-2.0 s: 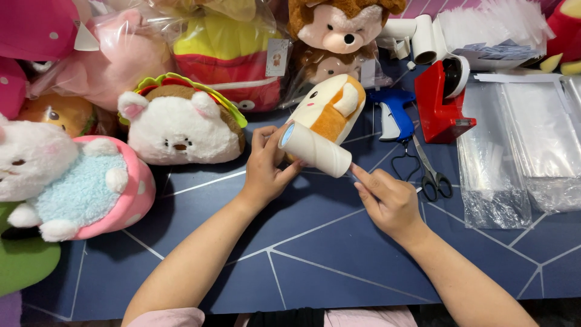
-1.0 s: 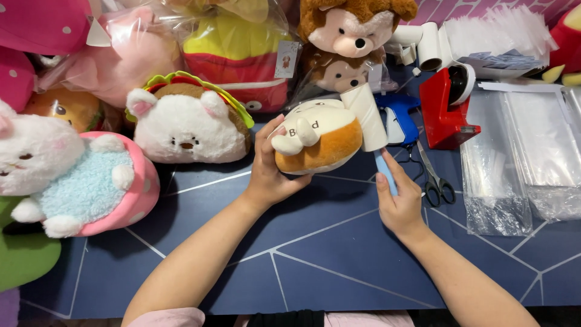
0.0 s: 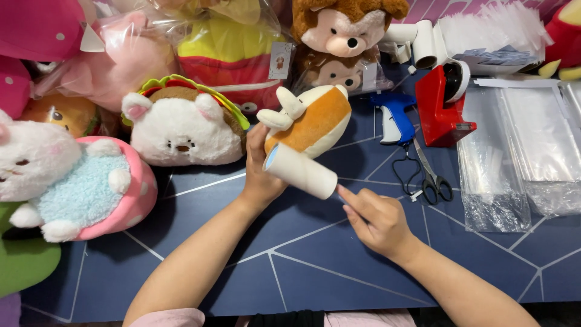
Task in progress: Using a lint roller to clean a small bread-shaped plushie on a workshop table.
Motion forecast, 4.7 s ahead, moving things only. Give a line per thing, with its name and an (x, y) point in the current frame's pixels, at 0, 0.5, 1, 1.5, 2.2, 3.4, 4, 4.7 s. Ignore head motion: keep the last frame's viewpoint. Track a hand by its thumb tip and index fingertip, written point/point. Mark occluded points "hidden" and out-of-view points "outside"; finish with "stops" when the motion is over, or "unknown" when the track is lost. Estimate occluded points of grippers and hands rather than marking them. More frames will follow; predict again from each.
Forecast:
bread-shaped plushie: (309, 122) (298, 122) (310, 145) (314, 159) (299, 177) (295, 189) (289, 192) (290, 172)
lint roller with blue handle: (307, 174) (358, 135) (342, 141) (347, 137) (333, 159) (339, 150) (329, 153) (296, 212)
left hand: (303, 161)/(265, 125) (302, 159)/(261, 116) (269, 140)/(279, 117) (275, 137)/(287, 122) (268, 133)/(292, 125) (278, 140)/(302, 140) (273, 144)/(295, 140) (275, 126)/(303, 126)
right hand: (349, 206)/(339, 190) (376, 178)/(378, 158) (370, 179)/(365, 160) (379, 176)/(372, 157) (367, 187)/(360, 171) (367, 177)/(360, 178) (357, 186)/(351, 177) (333, 225)/(333, 216)

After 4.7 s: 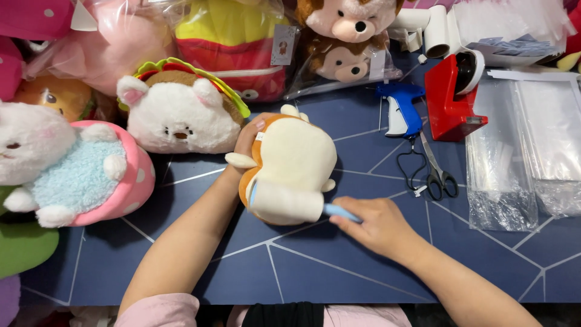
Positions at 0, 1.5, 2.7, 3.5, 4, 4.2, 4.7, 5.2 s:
bread-shaped plushie: (290, 163) (288, 176) (302, 152) (304, 152) (301, 154) (301, 155) (302, 146) (301, 152)
lint roller with blue handle: (296, 203) (324, 161) (361, 124) (364, 122) (342, 155) (344, 152) (335, 174) (363, 131)
left hand: (277, 115)/(306, 115) (272, 117)/(296, 115) (256, 115)/(274, 104) (271, 118)/(283, 106) (285, 136)/(288, 106) (285, 137)/(288, 106) (280, 136)/(284, 104) (280, 137)/(287, 104)
right hand: (333, 219)/(334, 209) (353, 191)/(355, 184) (377, 158)/(373, 157) (380, 155)/(376, 152) (371, 170)/(372, 184) (371, 169)/(375, 185) (362, 183)/(365, 188) (383, 168)/(382, 163)

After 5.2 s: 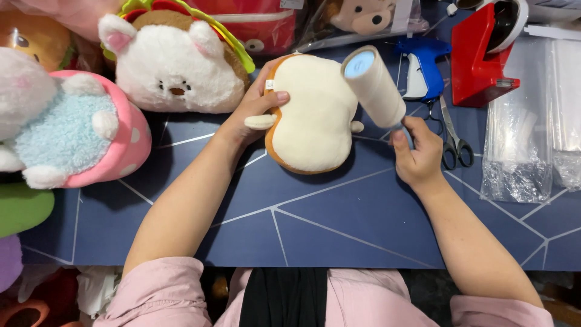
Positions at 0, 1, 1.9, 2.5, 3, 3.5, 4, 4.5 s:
bread-shaped plushie: (310, 114) (300, 128) (304, 114) (298, 119) (297, 144) (293, 135) (311, 117) (326, 132)
lint roller with blue handle: (378, 93) (369, 95) (312, 174) (371, 93) (357, 99) (357, 124) (326, 128) (378, 87)
left hand: (287, 96)/(295, 57) (268, 87)/(295, 63) (275, 80)/(297, 49) (261, 88)/(286, 57) (270, 99)/(305, 78) (262, 85)/(301, 60) (264, 82)/(285, 58) (285, 95)/(304, 77)
right hand: (398, 134)/(395, 129) (392, 133)/(390, 134) (346, 174)/(359, 175) (396, 127)/(394, 144) (382, 130)/(385, 142) (378, 139)/(371, 143) (365, 159)/(361, 147) (407, 137)/(413, 122)

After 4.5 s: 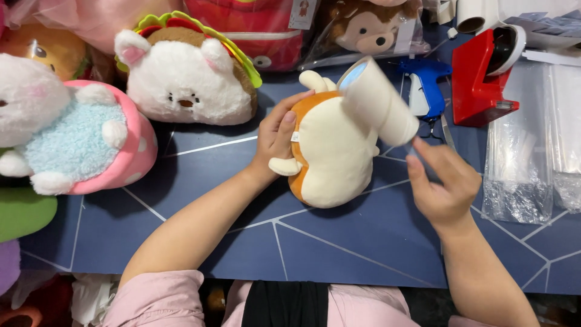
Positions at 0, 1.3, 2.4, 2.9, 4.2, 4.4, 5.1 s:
bread-shaped plushie: (330, 149) (329, 138) (316, 120) (316, 129) (311, 138) (308, 166) (326, 142)
lint roller with blue handle: (382, 107) (384, 99) (353, 165) (387, 105) (356, 175) (366, 136) (347, 153)
left hand: (292, 112)/(311, 95) (301, 106)/(308, 80) (285, 101)/(286, 77) (283, 99)/(292, 77) (281, 94)/(301, 75) (296, 115)/(320, 94) (285, 94)/(307, 87)
right hand: (410, 156)/(417, 142) (408, 128)/(408, 138) (376, 173)/(394, 178) (410, 132)/(409, 162) (385, 172)/(389, 178) (395, 147)/(396, 168) (379, 162)/(398, 170)

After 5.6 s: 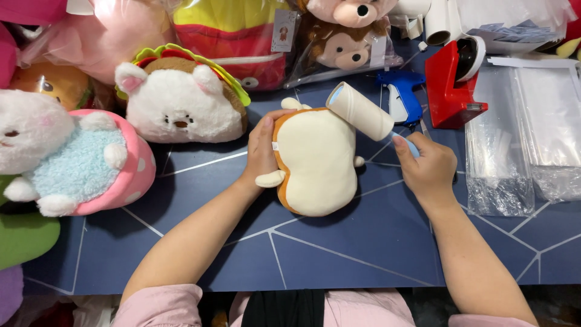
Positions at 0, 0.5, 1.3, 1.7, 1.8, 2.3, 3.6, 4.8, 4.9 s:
bread-shaped plushie: (314, 162) (308, 150) (312, 147) (313, 153) (313, 153) (316, 150) (327, 162) (308, 171) (309, 169)
lint roller with blue handle: (367, 116) (337, 164) (342, 164) (354, 125) (360, 117) (346, 188) (370, 116) (323, 230) (321, 211)
left hand: (266, 115)/(293, 108) (257, 107)/(286, 104) (272, 106)/(284, 103) (272, 106)/(284, 104) (272, 106)/(283, 104) (275, 108)/(287, 105) (291, 128)/(303, 102) (293, 125)/(301, 116) (294, 126)/(301, 116)
right hand: (397, 137)/(406, 159) (364, 166)/(375, 175) (385, 145)/(377, 173) (401, 134)/(388, 128) (407, 132)/(397, 124) (395, 153)/(385, 156) (419, 128)/(413, 125) (367, 181)/(365, 185) (374, 174)/(369, 176)

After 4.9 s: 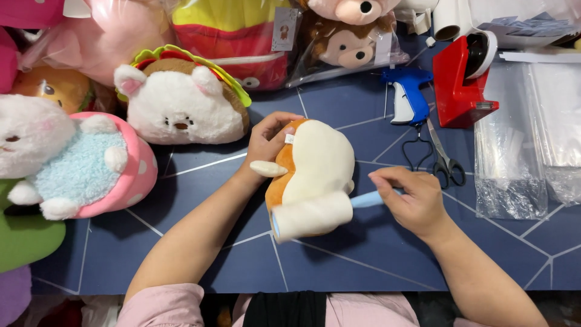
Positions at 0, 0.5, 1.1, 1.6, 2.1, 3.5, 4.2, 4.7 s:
bread-shaped plushie: (310, 171) (313, 183) (319, 190) (309, 165) (302, 165) (306, 157) stops
lint roller with blue handle: (322, 213) (360, 152) (349, 173) (378, 125) (341, 136) (318, 208) (360, 141) (357, 120)
left hand: (295, 127)/(302, 117) (297, 135)/(297, 117) (303, 138)/(304, 127) (282, 117)/(287, 112) (274, 109)/(289, 101) (278, 119)/(289, 103) (276, 116)/(286, 97) (277, 112)/(289, 99)
right hand: (376, 176)/(372, 179) (418, 139)/(411, 143) (408, 149)/(403, 151) (423, 138)/(409, 140) (370, 160)/(370, 164) (346, 202)/(368, 200) (383, 162)/(393, 176) (380, 144)/(386, 155)

